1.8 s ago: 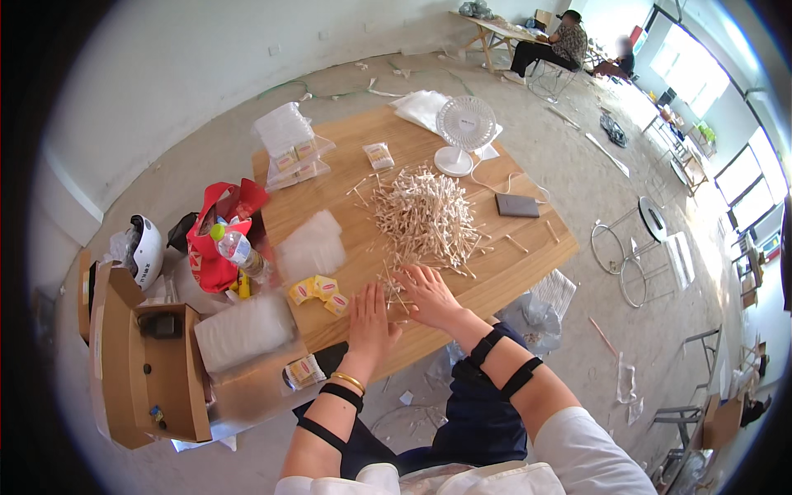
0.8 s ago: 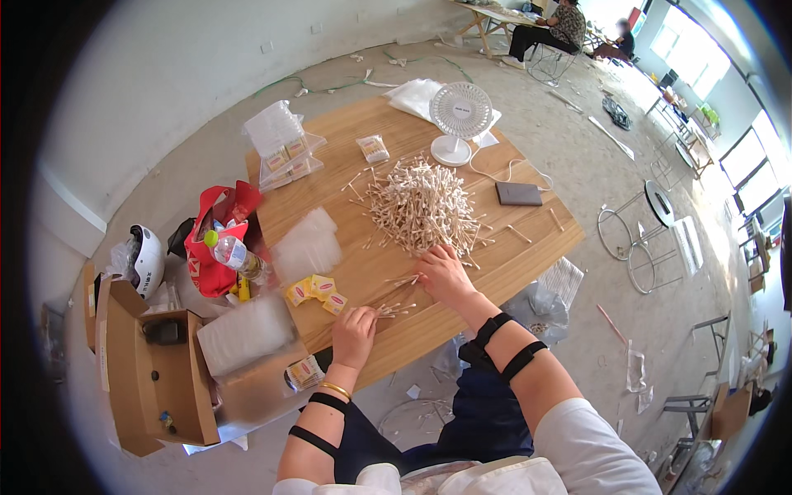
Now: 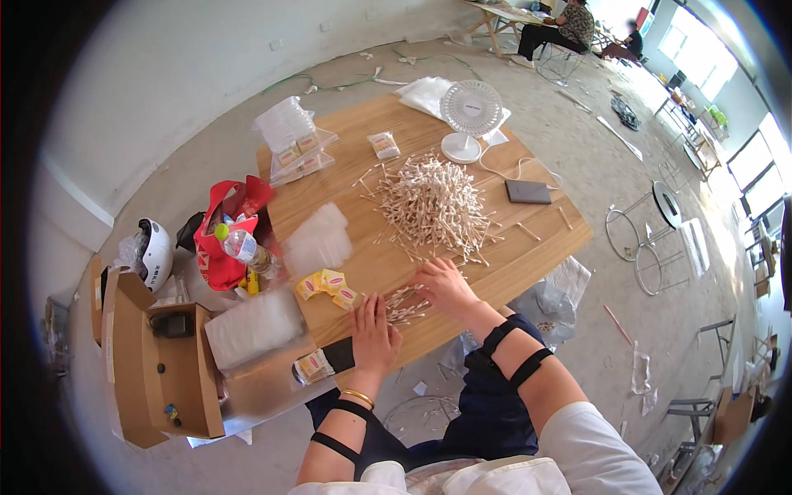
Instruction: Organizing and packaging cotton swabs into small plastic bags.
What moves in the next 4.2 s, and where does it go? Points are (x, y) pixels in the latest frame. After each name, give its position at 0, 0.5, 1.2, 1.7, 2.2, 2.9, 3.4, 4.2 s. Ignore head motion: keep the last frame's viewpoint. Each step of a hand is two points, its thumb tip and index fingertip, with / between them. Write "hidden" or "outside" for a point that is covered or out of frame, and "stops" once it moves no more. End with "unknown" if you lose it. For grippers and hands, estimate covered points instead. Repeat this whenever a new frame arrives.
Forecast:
small bunch of cotton swabs: (403, 306) (406, 307) (391, 304) (392, 318) (401, 307) (394, 310) (401, 306) (400, 302)
right hand: (418, 293)/(412, 284) (426, 293)/(422, 274) (430, 291)/(425, 284) (400, 296)/(398, 290) (410, 275)/(424, 248) (403, 295)/(397, 290) (414, 300)/(400, 283) (440, 289)/(438, 283)

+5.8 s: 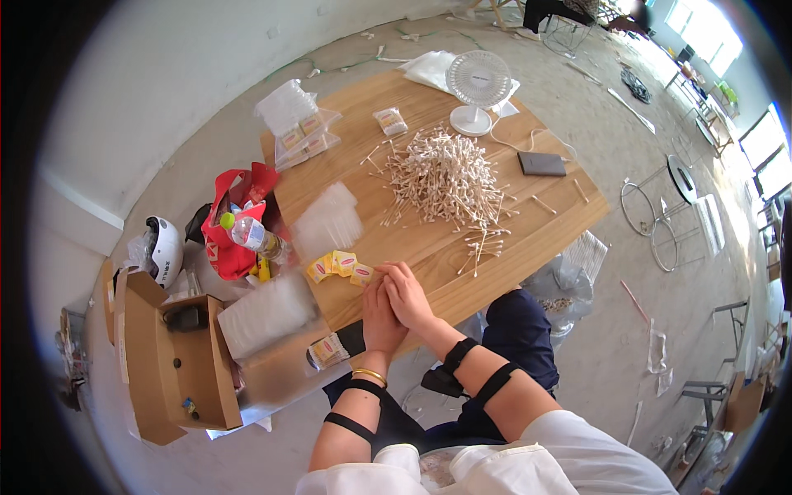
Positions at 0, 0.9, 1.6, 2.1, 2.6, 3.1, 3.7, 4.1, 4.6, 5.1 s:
left hand: (403, 304)/(389, 276) (398, 308)/(387, 278) (402, 312)/(391, 282) (404, 312)/(390, 277) (400, 314)/(391, 283) (403, 312)/(383, 277) (403, 310)/(386, 278) (403, 312)/(384, 280) (413, 297)/(382, 267) (374, 299)/(352, 270)
right hand: (389, 280)/(381, 270) (487, 265)/(478, 236) (412, 269)/(409, 263) (430, 280)/(428, 260) (425, 258)/(428, 252) (390, 281)/(380, 272) (388, 267)/(374, 263) (401, 248)/(392, 245) (397, 257)/(385, 256) (404, 249)/(392, 251)

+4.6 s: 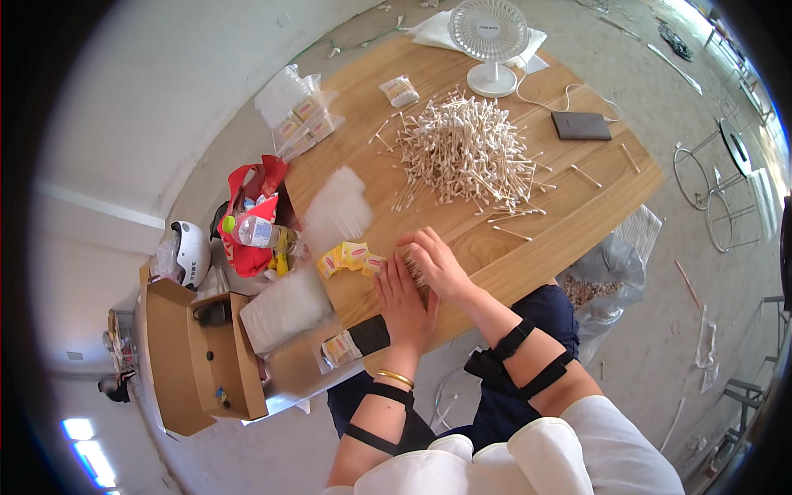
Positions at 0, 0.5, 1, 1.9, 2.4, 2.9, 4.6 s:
left hand: (437, 288)/(400, 256) (393, 291)/(367, 261) (419, 296)/(389, 263) (445, 292)/(402, 262) (459, 328)/(416, 294) unknown
right hand: (413, 246)/(401, 244) (420, 237)/(408, 238) (422, 232)/(410, 233) (432, 227)/(417, 231) stops

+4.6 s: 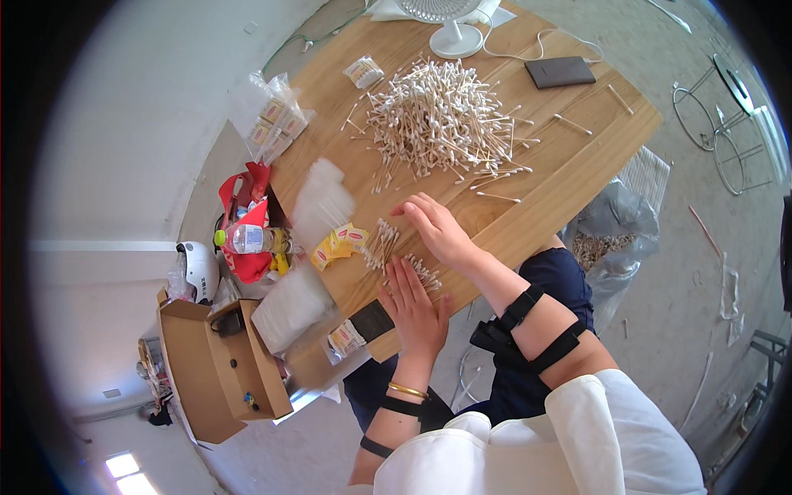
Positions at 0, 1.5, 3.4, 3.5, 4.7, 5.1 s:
small bunch of cotton swabs: (406, 265) (408, 263) (406, 267) (406, 263) (415, 275) (422, 282)
left hand: (452, 293)/(404, 263) (420, 296)/(387, 256) (434, 287)/(395, 260) (433, 284)/(394, 257) (426, 289)/(399, 261) (443, 297)/(403, 270)
right hand: (409, 206)/(398, 212) (409, 207)/(400, 214) (418, 207)/(410, 220) (418, 206)/(410, 219) (412, 216)/(396, 226) (412, 217)/(397, 229)

